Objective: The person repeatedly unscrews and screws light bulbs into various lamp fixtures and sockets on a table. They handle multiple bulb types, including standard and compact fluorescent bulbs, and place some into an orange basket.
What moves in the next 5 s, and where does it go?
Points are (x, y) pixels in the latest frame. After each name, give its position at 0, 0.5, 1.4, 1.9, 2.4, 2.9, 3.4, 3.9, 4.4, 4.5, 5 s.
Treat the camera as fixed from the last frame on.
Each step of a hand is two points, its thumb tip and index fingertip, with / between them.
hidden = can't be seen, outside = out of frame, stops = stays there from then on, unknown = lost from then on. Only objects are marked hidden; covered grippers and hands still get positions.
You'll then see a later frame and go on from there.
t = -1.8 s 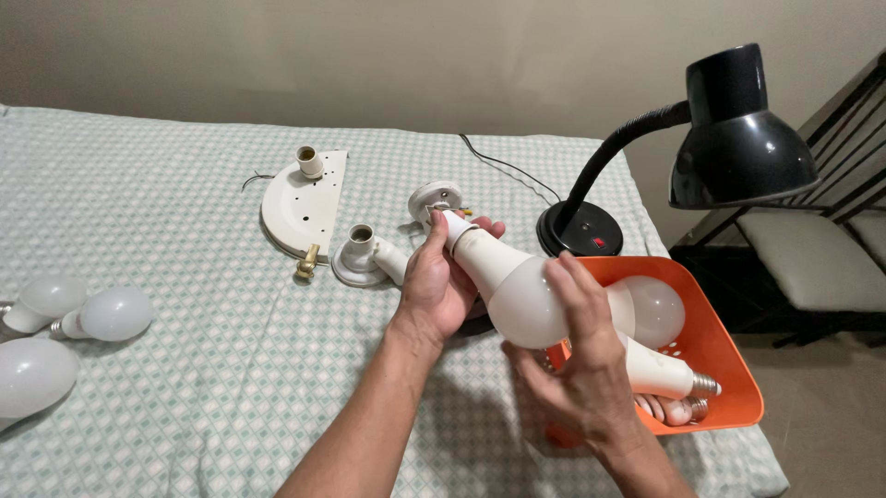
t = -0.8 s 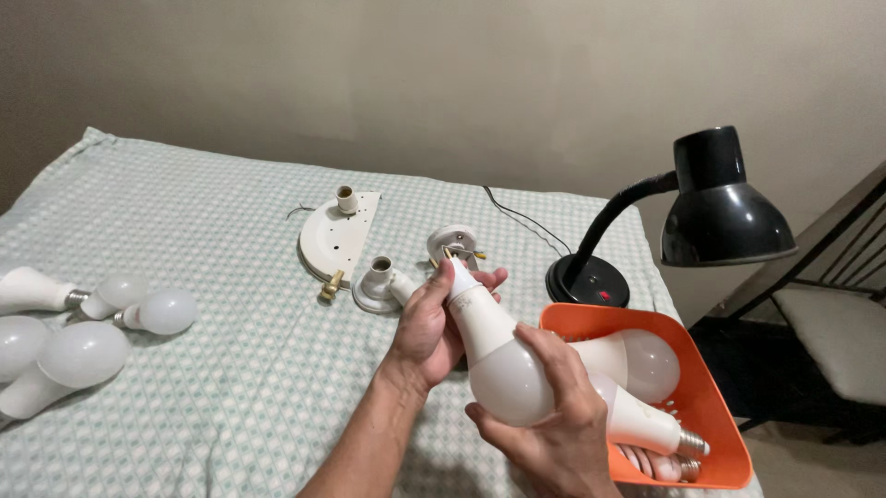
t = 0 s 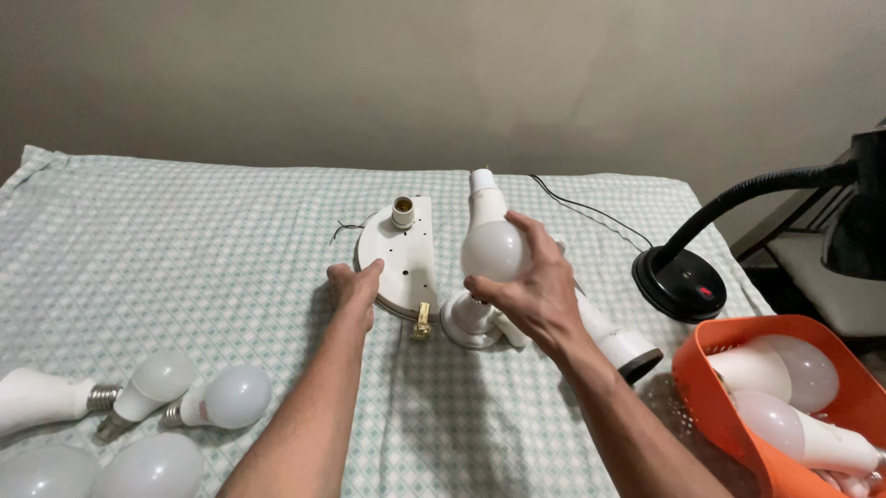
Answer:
white LED bulb: (493, 239) (449, 250) (451, 230) stops
white plug-in socket adapter: (482, 181) (447, 217) (451, 196) stops
white half-round lamp fixture: (400, 257) (406, 259) (525, 359) (504, 467) (506, 475) outside outside outside outside outside outside
white LED bulb: (796, 434) (796, 434) (796, 434) (753, 397) outside (558, 375) (524, 415) (504, 410) (509, 404) (523, 429) (524, 432)
left hand: (381, 263)/(345, 273) (395, 248)/(361, 254) (476, 353)/(470, 330) (466, 466)/(453, 444) (485, 434)/(441, 379) (506, 416)/(492, 379) (504, 414)/(489, 383) (496, 415)/(478, 382) (499, 419)/(480, 387) (501, 418)/(482, 383) (503, 424)/(488, 399)
right hand: (471, 283)/(510, 214) (438, 291)/(461, 234) (650, 370)/(654, 337) (772, 437)/(749, 360) outside/(866, 358) (521, 414)/(584, 314) (526, 447)/(478, 346) (552, 426)/(460, 379) (524, 442)/(463, 336) (541, 451)/(457, 394) (537, 436)/(461, 371)

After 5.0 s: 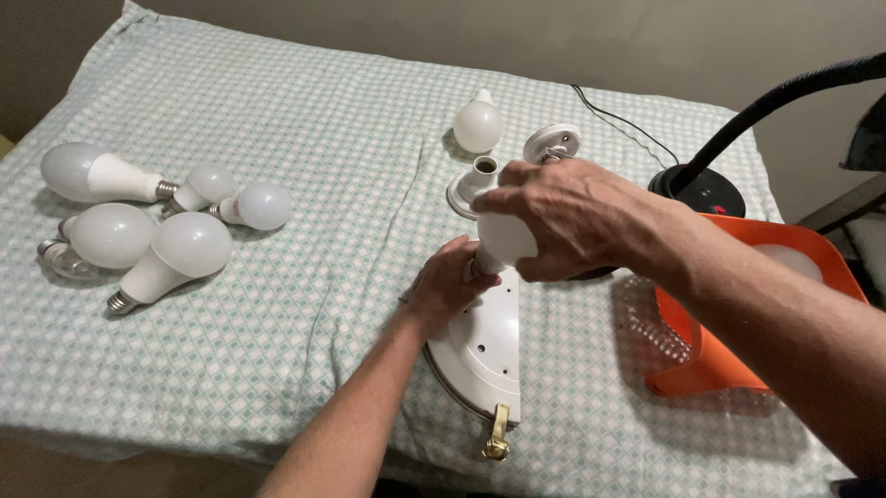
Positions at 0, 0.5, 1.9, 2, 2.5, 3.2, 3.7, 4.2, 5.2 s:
white half-round lamp fixture: (479, 338) (477, 334) (429, 333) (428, 335) (421, 335) (420, 335) (424, 336) (420, 342) (410, 142)
white LED bulb: (504, 237) (497, 229) (568, 259) (567, 263) (558, 274) (560, 278) (548, 278) (518, 260) (414, 34)
left hand: (498, 282)/(490, 263) (497, 278)/(487, 262) (465, 285)/(477, 249) (464, 285)/(475, 252) (461, 290)/(473, 257) (460, 290)/(482, 257) (467, 289)/(488, 262) (462, 297)/(483, 269) (418, 114)/(407, 100)
right hand: (516, 250)/(460, 185) (513, 263)/(474, 193) (555, 281)/(583, 212) (557, 273)/(581, 217) (603, 268)/(593, 264) (553, 306)/(564, 230) (567, 296)/(588, 225) (532, 327)/(520, 241) (411, 202)/(438, 174)

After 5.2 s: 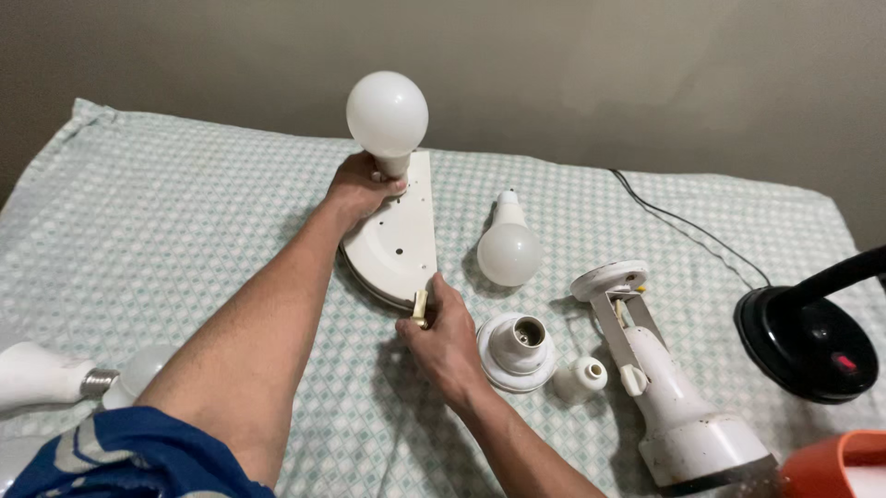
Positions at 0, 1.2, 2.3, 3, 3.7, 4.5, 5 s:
white half-round lamp fixture: (396, 238) (393, 215) stops
small white bulb socket: (581, 379) (581, 379) (691, 478) (596, 388) (574, 381) (548, 358) (544, 363)
large white LED bulb: outside outside outside outside (734, 496) (716, 465) (704, 482)
left hand: (407, 188)/(392, 170) (582, 405)/(568, 365) (590, 420)/(609, 414) (516, 343)/(562, 330) (531, 329)/(546, 312) (518, 312)/(523, 304) (516, 319)/(521, 306)
right hand: (402, 319)/(435, 271) outside outside/(883, 403) outside outside/(786, 403) outside/(854, 413) outside/(838, 438)

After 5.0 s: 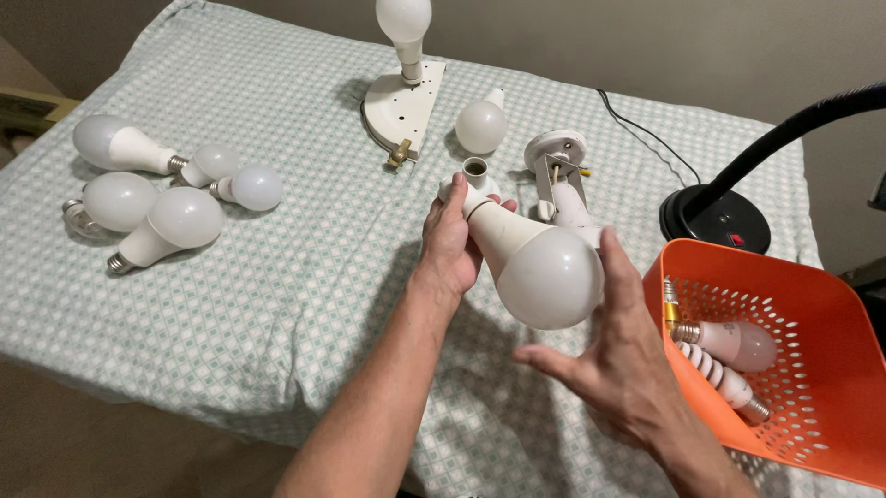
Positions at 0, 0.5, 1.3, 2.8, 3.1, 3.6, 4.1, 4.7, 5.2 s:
small white bulb socket: (464, 198) (465, 199) (445, 213) (455, 97) (454, 88) (465, 101) stops
large white LED bulb: (537, 266) (539, 268) (533, 276) (441, 137) (441, 131) (447, 139) (445, 131) stops
white round-base socket: (475, 173) (475, 173) (475, 173) (475, 173) (475, 173) (475, 173) (475, 173) (494, 205) (586, 339)
small white LED bulb: (737, 344) (737, 344) (737, 344) (737, 344) (737, 344) (737, 344) (737, 344) (737, 344) (706, 334)
left hand: (457, 175)/(472, 179) (459, 175)/(470, 179) (441, 201)/(467, 200) (362, 216)/(364, 210) (363, 216)/(365, 210) (361, 216)/(361, 207) (430, 208)/(422, 195) (486, 201)/(464, 178) (573, 339)/(540, 298)
right hand: (534, 331)/(611, 227) (532, 333)/(614, 224) (513, 337)/(566, 232) (426, 169)/(454, 109) (422, 163)/(453, 106) (424, 181)/(448, 104) (481, 327)/(499, 296) (697, 386)/(710, 344) (749, 362)/(706, 309)

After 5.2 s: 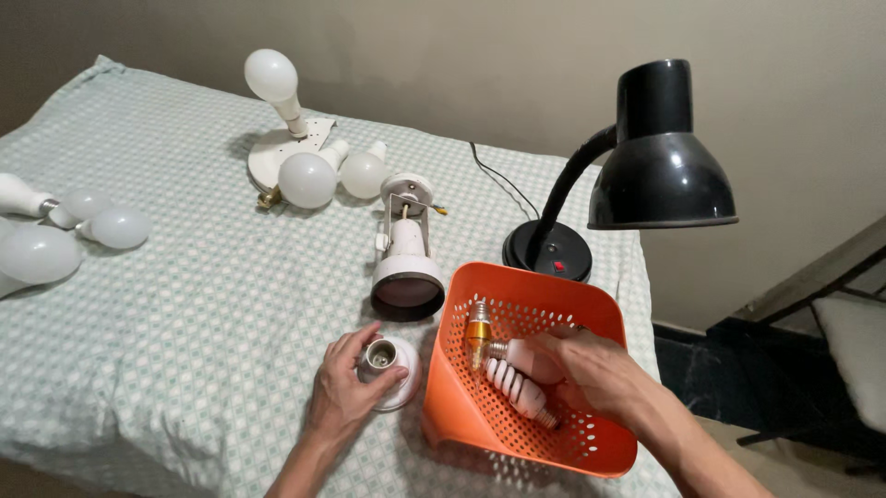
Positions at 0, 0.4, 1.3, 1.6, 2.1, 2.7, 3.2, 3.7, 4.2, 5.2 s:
white round-base socket: (388, 369) (381, 366) (354, 339) (344, 314) (334, 303) (333, 303) (332, 305) (338, 305) (334, 296) (332, 297)
small white LED bulb: (533, 360) (527, 353) (530, 307) (402, 273) (331, 279) (338, 273) (332, 275) (333, 272) (359, 276) (358, 285)
left hand: (403, 370)/(377, 330) (397, 371)/(375, 336) (372, 346)/(359, 310) (359, 332)/(351, 291) (357, 313)/(346, 269) (356, 308)/(349, 269) (356, 309)/(349, 272) (359, 312)/(349, 277) (353, 313)/(349, 281) (353, 317)/(351, 279)
right hand: (565, 386)/(531, 336) (537, 373)/(516, 332) (533, 344)/(526, 278) (419, 314)/(405, 240) (345, 304)/(312, 256) (338, 301)/(333, 231) (324, 302)/(331, 242) (334, 301)/(335, 237) (351, 288)/(366, 238) (359, 322)/(349, 241)

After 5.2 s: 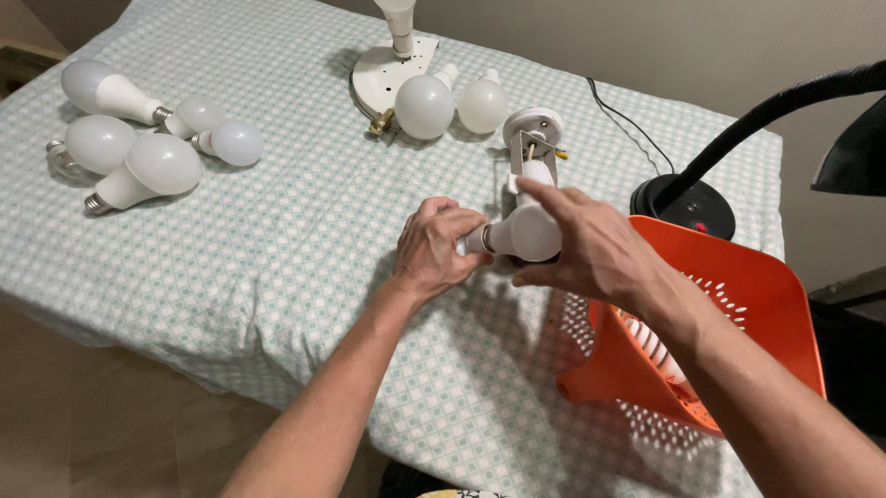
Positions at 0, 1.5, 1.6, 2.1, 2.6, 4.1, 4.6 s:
white round-base socket: (469, 243) (479, 244) (478, 243) (475, 234) (466, 236) (385, 159) (385, 159)
small white LED bulb: (526, 234) (523, 246) (528, 242) (527, 231) (508, 237) (379, 104) (379, 104)
white spotlight fixture: (534, 176) (534, 176) (534, 176) (534, 176) (534, 176) (575, 188) (582, 190)
left hand: (489, 267)/(491, 227) (495, 272)/(498, 236) (493, 270)/(499, 233) (487, 258)/(495, 222) (481, 258)/(483, 220) (552, 266)/(528, 190) (524, 204)/(525, 174)
right hand: (523, 272)/(518, 186) (541, 280)/(510, 231) (526, 277)/(515, 224) (520, 268)/(516, 205) (513, 267)/(492, 215) (574, 374)/(579, 327) (710, 418)/(701, 367)

